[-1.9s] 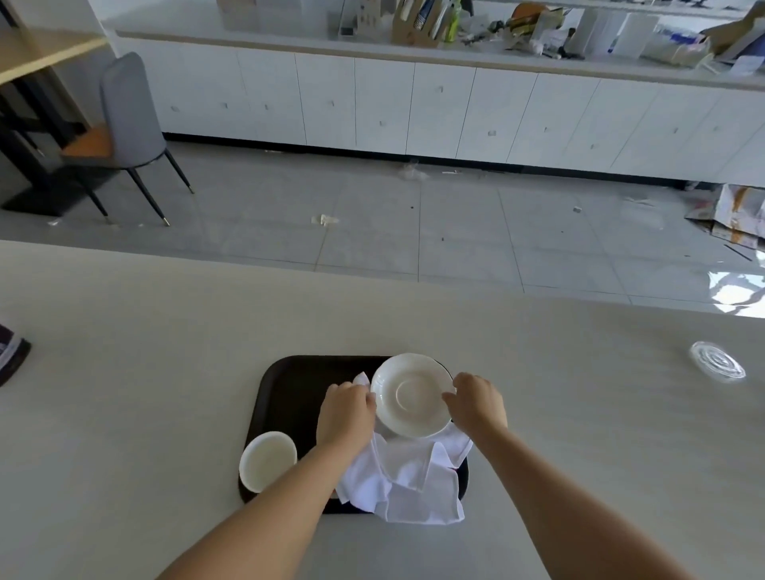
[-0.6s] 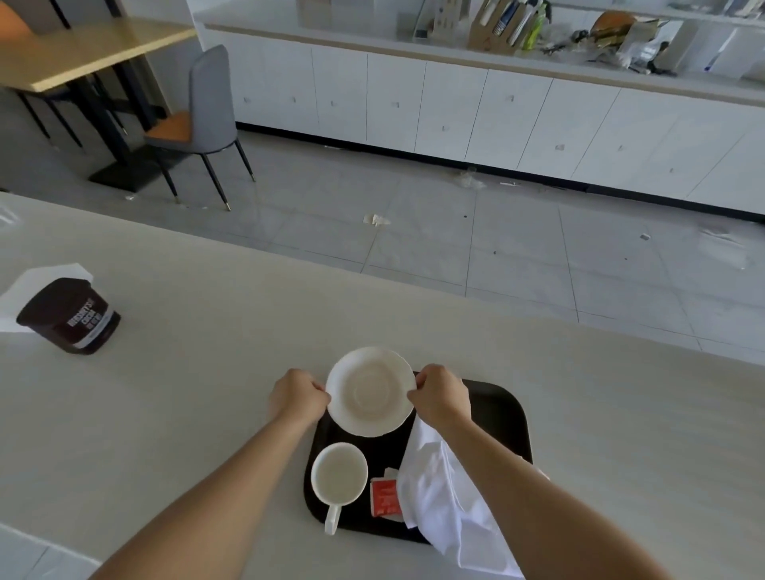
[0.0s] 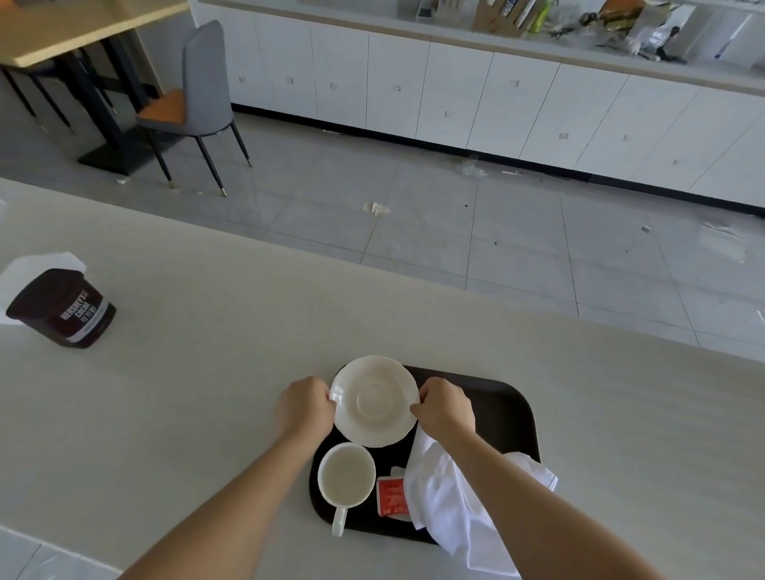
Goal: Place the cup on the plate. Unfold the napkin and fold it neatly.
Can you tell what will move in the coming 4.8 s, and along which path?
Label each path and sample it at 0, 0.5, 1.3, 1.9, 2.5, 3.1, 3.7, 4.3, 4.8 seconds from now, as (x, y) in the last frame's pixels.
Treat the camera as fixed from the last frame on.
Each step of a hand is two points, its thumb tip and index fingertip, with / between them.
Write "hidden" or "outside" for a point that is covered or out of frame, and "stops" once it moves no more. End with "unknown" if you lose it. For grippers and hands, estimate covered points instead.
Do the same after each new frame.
white cup with handle: (347, 476) (347, 476) (348, 474) (352, 472) (380, 390) (380, 388) (379, 388) (373, 390) (373, 390)
white cloth napkin: (464, 502) (464, 502) (464, 502) (464, 502) (464, 502) (464, 502) (464, 502) (464, 502) (476, 492)
left hand: (320, 407)/(316, 412) (303, 423)/(302, 400) (302, 429)/(293, 398) (302, 429)/(294, 399) (301, 427)/(293, 398) (302, 429)/(293, 398) (303, 430)/(295, 398) (398, 493)/(398, 470) (438, 483)/(434, 481)
right hand: (424, 411)/(422, 407) (397, 408)/(397, 413) (327, 516)/(357, 536) (351, 515)/(366, 534) (376, 419)/(381, 430) (370, 413)/(375, 426) (359, 415)/(383, 421) (483, 471)/(490, 445) (528, 516)/(496, 494)

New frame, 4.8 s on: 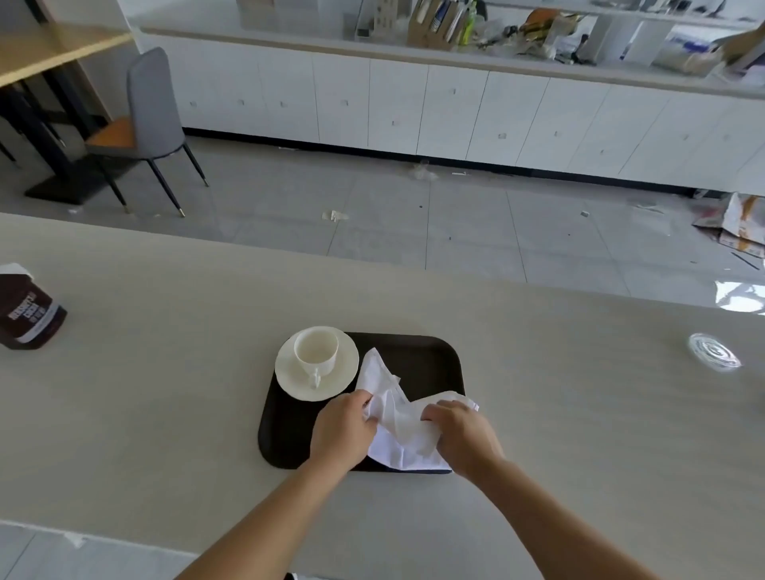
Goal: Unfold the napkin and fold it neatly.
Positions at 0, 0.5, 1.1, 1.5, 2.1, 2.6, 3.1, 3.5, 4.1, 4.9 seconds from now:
white cloth napkin: (404, 421) (517, 347) (551, 469) (606, 485) (611, 483) (631, 463) (608, 468) (615, 466) (602, 448) (601, 449)
left hand: (369, 415)/(367, 415) (459, 294)/(470, 289) (498, 415)/(490, 394) (549, 461)/(551, 429) (569, 445)/(542, 405) (554, 439)/(541, 397) (558, 439)/(547, 401) (552, 439)/(547, 402) (550, 441)/(545, 401) (550, 431)/(541, 392)
right hand: (449, 434)/(424, 423) (575, 341)/(552, 322) (644, 475)/(657, 473) (703, 491)/(707, 467) (694, 409)/(709, 419) (756, 406)/(734, 371) (634, 483)/(626, 446) (616, 373)/(614, 381) (624, 358)/(616, 354) (638, 439)/(643, 401)

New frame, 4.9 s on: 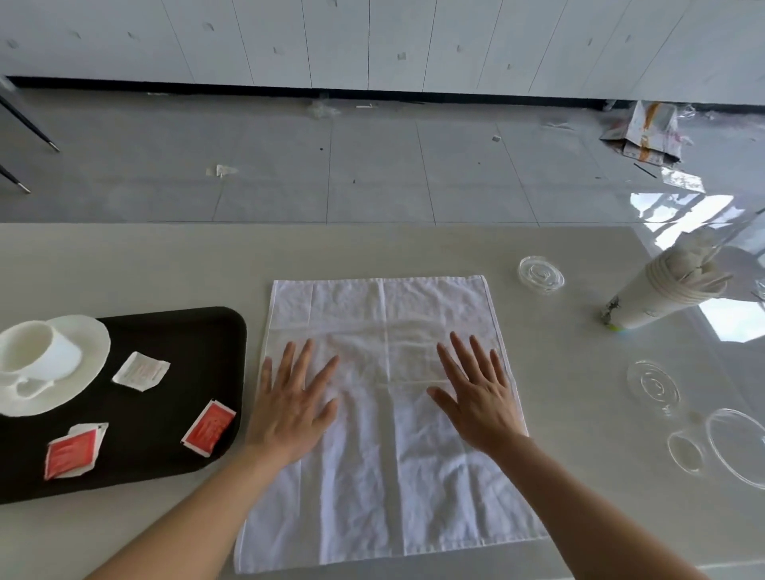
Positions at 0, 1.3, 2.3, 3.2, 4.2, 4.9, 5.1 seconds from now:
white cloth napkin: (386, 407) (387, 410) (393, 407) (391, 367) (386, 348) (408, 383) (410, 392)
left hand: (335, 396)/(331, 353) (266, 537)/(260, 547) (261, 471)/(266, 475) (281, 318)/(279, 322) (346, 370)/(329, 335) (328, 409)/(312, 400) (297, 470)/(282, 447)
right hand: (432, 387)/(443, 344) (507, 561)/(507, 517) (522, 511)/(522, 472) (509, 331)/(510, 332) (394, 373)/(407, 333) (466, 421)/(485, 377) (472, 428)/(489, 380)

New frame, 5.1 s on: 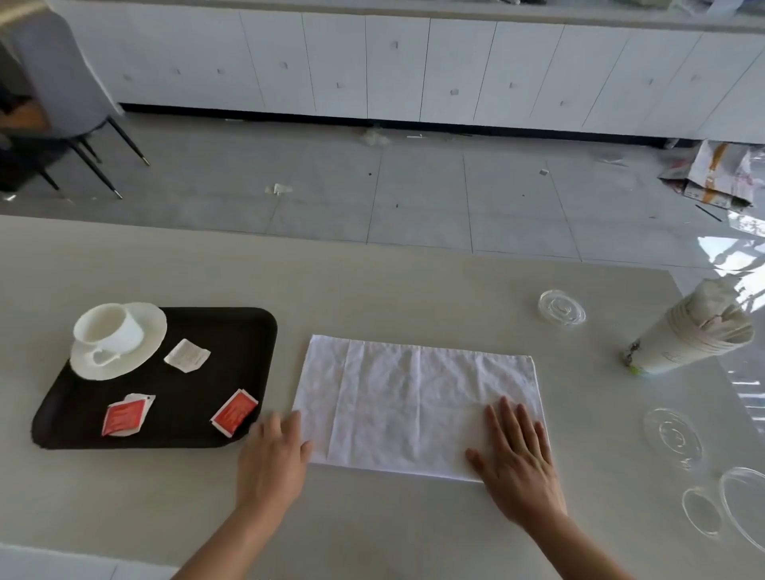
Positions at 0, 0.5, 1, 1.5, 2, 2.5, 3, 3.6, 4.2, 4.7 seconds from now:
white cloth napkin: (417, 407) (419, 408) (442, 415) (462, 405) (476, 413) (483, 414) (481, 416) (392, 422) stops
left hand: (305, 463)/(294, 439) (298, 445)/(287, 449) (374, 403)/(370, 411) (475, 424)/(481, 421) (535, 470)/(538, 467) (481, 426)/(477, 395) (488, 409)/(471, 359) (386, 427)/(369, 380) (382, 446)/(367, 397) (353, 517)/(362, 483)
right hand: (472, 450)/(495, 406) (474, 450)/(496, 405) (462, 393)/(466, 404) (467, 354)/(488, 366) (522, 396)/(535, 407) (535, 396)/(548, 412) (506, 410)/(534, 376) (407, 432)/(436, 392) (407, 429)/(439, 392) (431, 482)/(438, 451)

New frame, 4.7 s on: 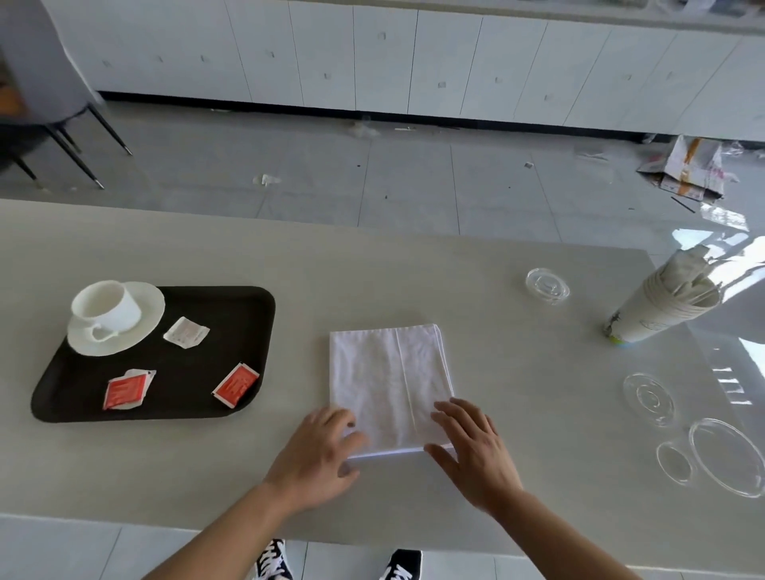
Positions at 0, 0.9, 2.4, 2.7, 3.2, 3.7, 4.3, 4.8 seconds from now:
white cloth napkin: (391, 390) (391, 396) (383, 396) stops
left hand: (355, 475)/(362, 445) (327, 475)/(347, 449) (321, 387)/(320, 377) (352, 407)/(341, 368) (360, 416)/(346, 377) (361, 414)/(345, 376) (353, 419)/(333, 378) (336, 414)/(315, 418)
right hand: (428, 442)/(434, 415) (448, 447)/(446, 447) (421, 364)/(425, 358) (394, 382)/(398, 351) (396, 393)/(417, 357) (381, 403)/(399, 365) (403, 396)/(424, 357) (412, 409)/(432, 372)

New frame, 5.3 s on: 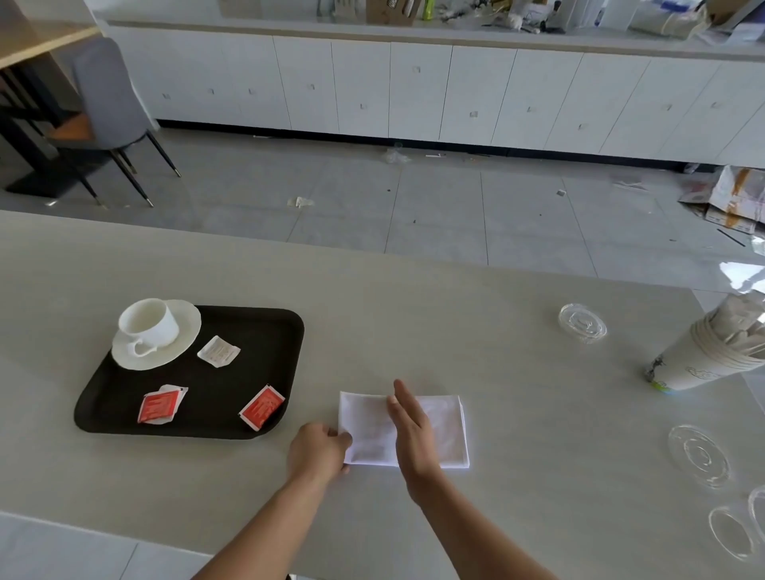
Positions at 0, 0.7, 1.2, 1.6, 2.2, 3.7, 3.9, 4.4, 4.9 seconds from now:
white cloth napkin: (402, 429) (400, 430) (435, 431) (441, 427) (437, 425) (439, 423) (441, 421) (436, 421) (438, 426)
left hand: (343, 441)/(340, 450) (350, 434)/(350, 426) (403, 430)/(410, 419) (444, 462)/(448, 451) (434, 489)/(441, 482) (440, 445)/(416, 407) (441, 442)/(419, 405) (414, 427)/(397, 429) (410, 436)/(409, 435)
right hand: (389, 401)/(395, 383) (462, 431)/(467, 412) (463, 416)/(466, 434) (450, 396)/(453, 400) (473, 425)/(471, 419) (446, 430)/(451, 389) (449, 432)/(460, 388) (466, 422)/(471, 430) (464, 443)/(478, 451)

